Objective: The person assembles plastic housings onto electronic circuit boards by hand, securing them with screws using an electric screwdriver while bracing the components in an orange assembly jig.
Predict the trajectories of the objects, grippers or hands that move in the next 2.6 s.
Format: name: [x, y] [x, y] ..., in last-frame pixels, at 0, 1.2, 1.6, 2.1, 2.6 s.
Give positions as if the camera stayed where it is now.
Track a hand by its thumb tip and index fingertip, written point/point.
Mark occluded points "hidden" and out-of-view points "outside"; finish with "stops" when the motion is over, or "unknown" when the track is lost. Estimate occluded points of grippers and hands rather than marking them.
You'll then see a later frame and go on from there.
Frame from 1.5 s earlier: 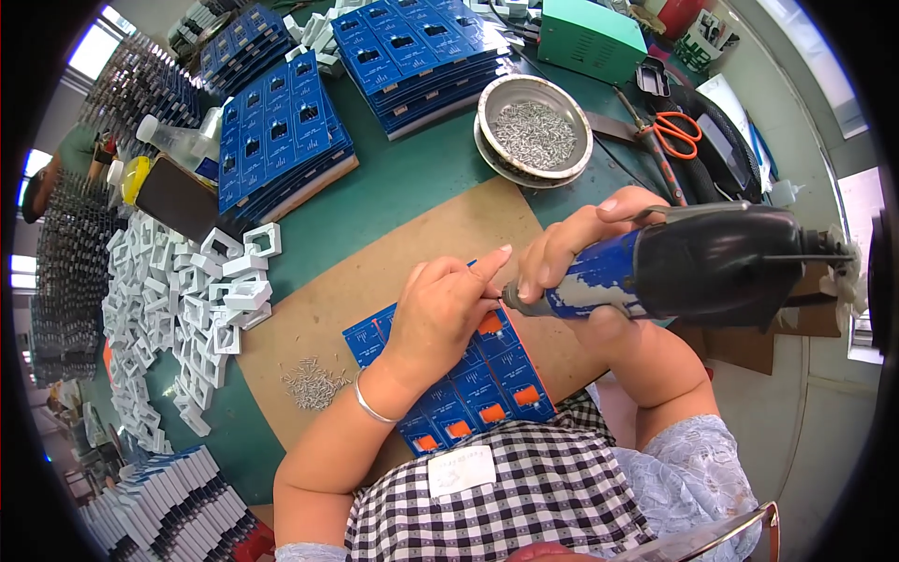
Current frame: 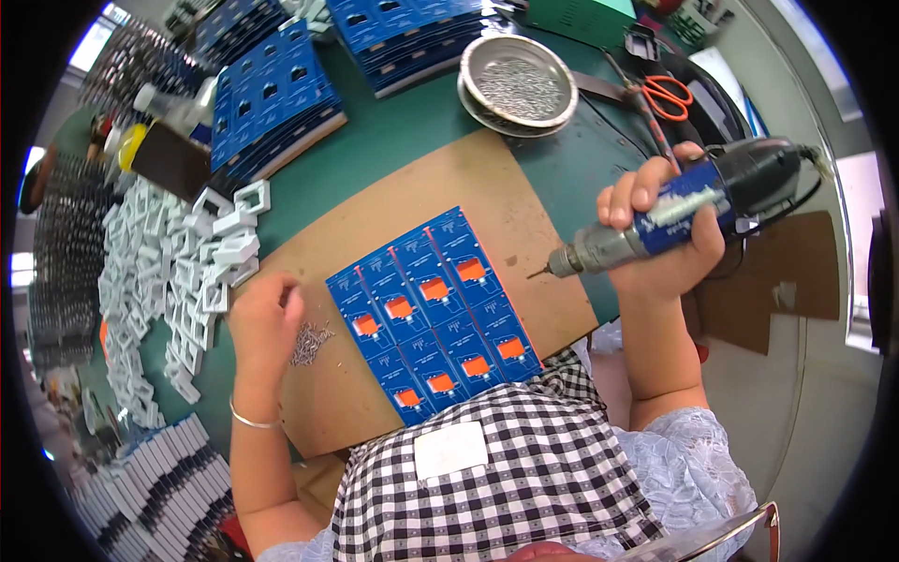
blue and black electric screwdriver: [681, 211] [674, 276] [600, 319] [615, 196] [684, 243]
left hand: [288, 292]/[289, 288] [484, 295]/[492, 284] [484, 299]/[488, 280] [306, 312]/[308, 304] [319, 313]/[318, 306]
right hand: [722, 212]/[683, 139] [610, 326]/[624, 193] [551, 370]/[590, 247] [654, 192]/[609, 128] [723, 273]/[681, 162]

